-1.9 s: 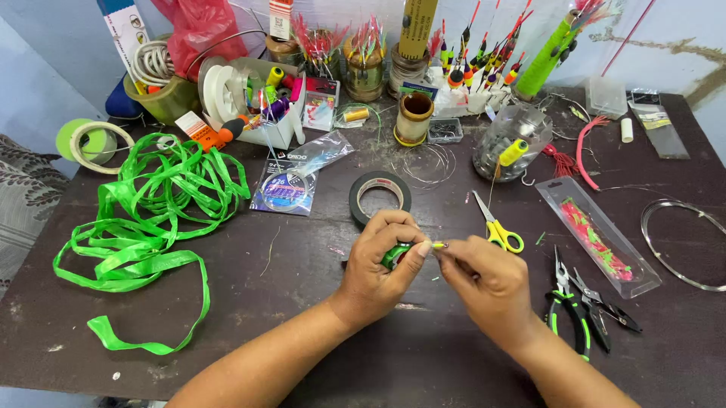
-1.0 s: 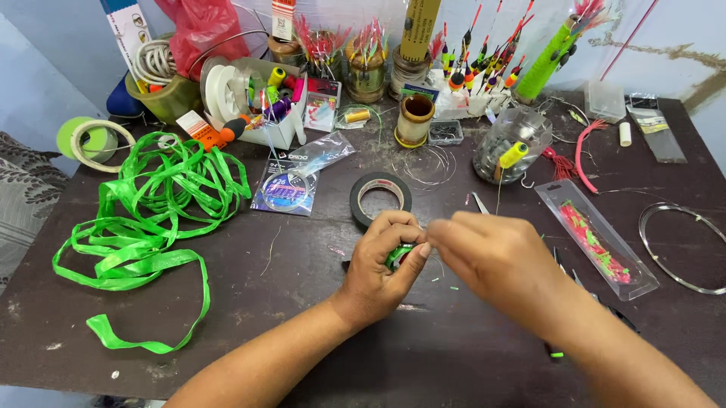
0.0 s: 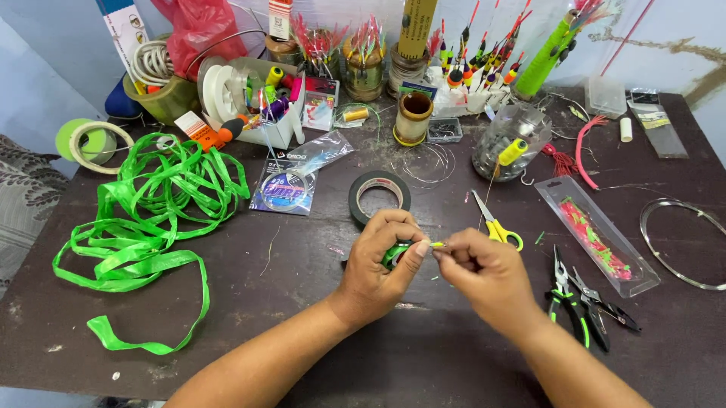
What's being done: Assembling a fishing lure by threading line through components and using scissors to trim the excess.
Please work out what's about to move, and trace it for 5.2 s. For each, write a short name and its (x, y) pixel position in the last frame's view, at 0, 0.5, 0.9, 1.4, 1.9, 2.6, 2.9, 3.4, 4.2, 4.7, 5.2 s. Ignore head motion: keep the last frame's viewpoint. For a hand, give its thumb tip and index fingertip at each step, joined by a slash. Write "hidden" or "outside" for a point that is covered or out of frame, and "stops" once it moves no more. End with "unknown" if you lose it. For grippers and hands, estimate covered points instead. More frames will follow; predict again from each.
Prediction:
thin yellow thread: (434, 252) (433, 254) (432, 238) (432, 232) (430, 231) (435, 253) (436, 254) (434, 234) (433, 232) (439, 253) (438, 258)
right hand: (438, 260)/(438, 251) (439, 261)/(439, 265) (438, 241)/(433, 238) (437, 233)/(431, 233) (433, 232)/(430, 227) (438, 262)/(438, 260) (442, 263)/(440, 262) (440, 230)/(434, 230) (438, 235)/(434, 226) (442, 259)/(440, 254) (443, 268)/(443, 269)

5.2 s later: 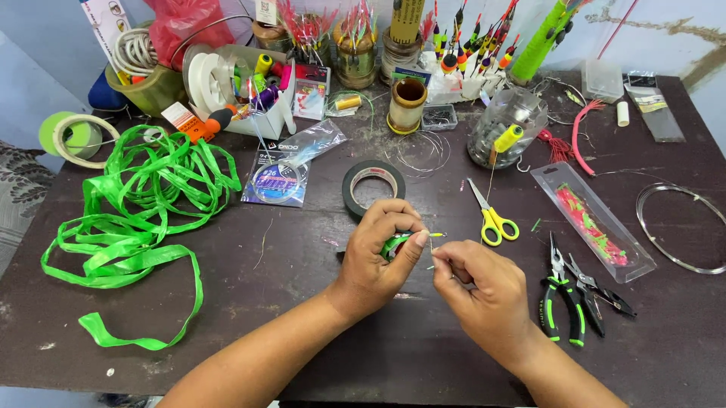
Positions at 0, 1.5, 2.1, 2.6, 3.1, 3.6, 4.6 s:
thin yellow thread: (432, 248) (431, 224) (429, 221) (430, 228) (432, 250) (434, 235) (430, 228)
right hand: (438, 259)/(438, 260) (435, 223)/(431, 222) (432, 216)/(429, 211) (430, 228)/(427, 222) (436, 265)/(435, 264) (439, 241)/(435, 242) (433, 228)/(428, 227)

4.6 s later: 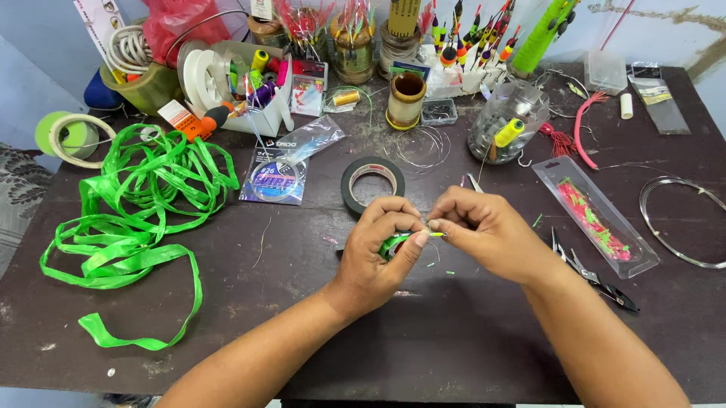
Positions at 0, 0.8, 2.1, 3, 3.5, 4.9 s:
thin yellow thread: (429, 226) (435, 243) (434, 225) (432, 222) (438, 237) (435, 225)
right hand: (432, 225)/(426, 224) (440, 247)/(438, 253) (446, 220)/(430, 221) (436, 216)/(427, 218) (437, 243)/(434, 242) (444, 222)/(428, 221)

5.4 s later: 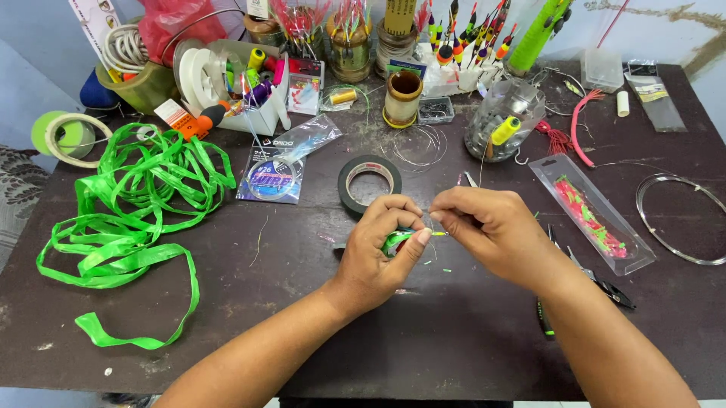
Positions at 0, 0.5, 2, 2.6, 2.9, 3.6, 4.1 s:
thin yellow thread: (431, 220) (434, 233) (435, 225) (432, 223) (436, 234) (432, 251) (436, 233)
right hand: (439, 211)/(425, 213) (441, 238)/(430, 236) (439, 217)/(428, 219) (438, 215)/(427, 220) (441, 238)/(431, 237) (436, 258)/(442, 269) (446, 238)/(435, 231)

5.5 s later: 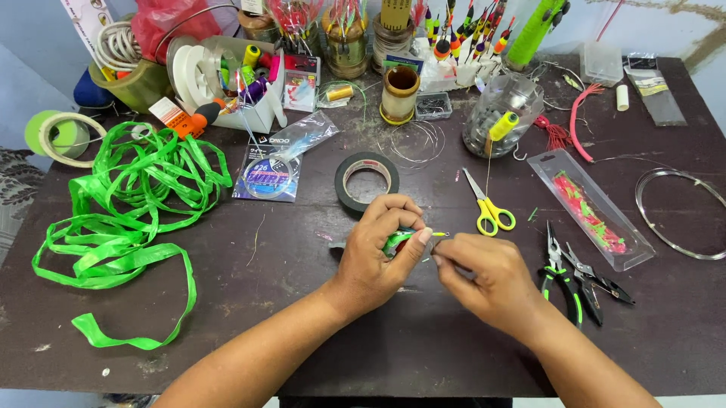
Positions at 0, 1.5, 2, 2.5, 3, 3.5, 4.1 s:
thin yellow thread: (433, 249) (429, 222) (433, 243) (433, 250) (440, 230) (431, 221) (431, 233)
right hand: (437, 257)/(434, 266) (432, 216)/(420, 219) (439, 251)/(434, 258) (436, 262)/(443, 272) (449, 232)/(434, 226) (437, 211)/(426, 212) (435, 234)/(423, 235)

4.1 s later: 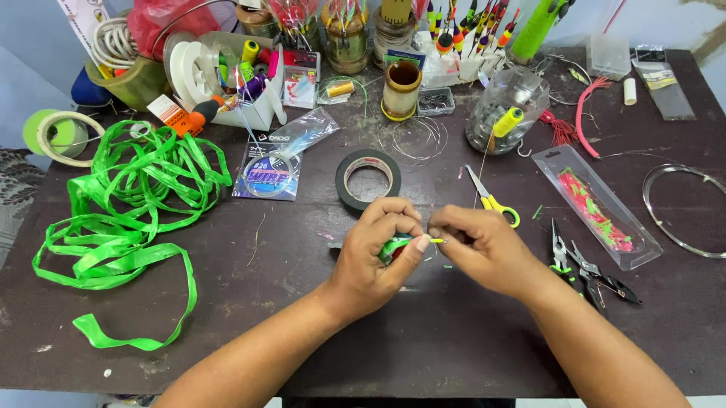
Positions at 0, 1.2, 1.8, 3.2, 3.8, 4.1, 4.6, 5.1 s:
thin yellow thread: (432, 233) (425, 255) (429, 238) (425, 251) (430, 255) (433, 247) (429, 227) (423, 225)
right hand: (436, 234)/(424, 235) (431, 272)/(435, 278) (439, 233)/(419, 229) (430, 264)/(437, 276) (440, 267)/(447, 281) (440, 255)/(444, 263) (440, 222)/(417, 221) (432, 209)/(417, 217)

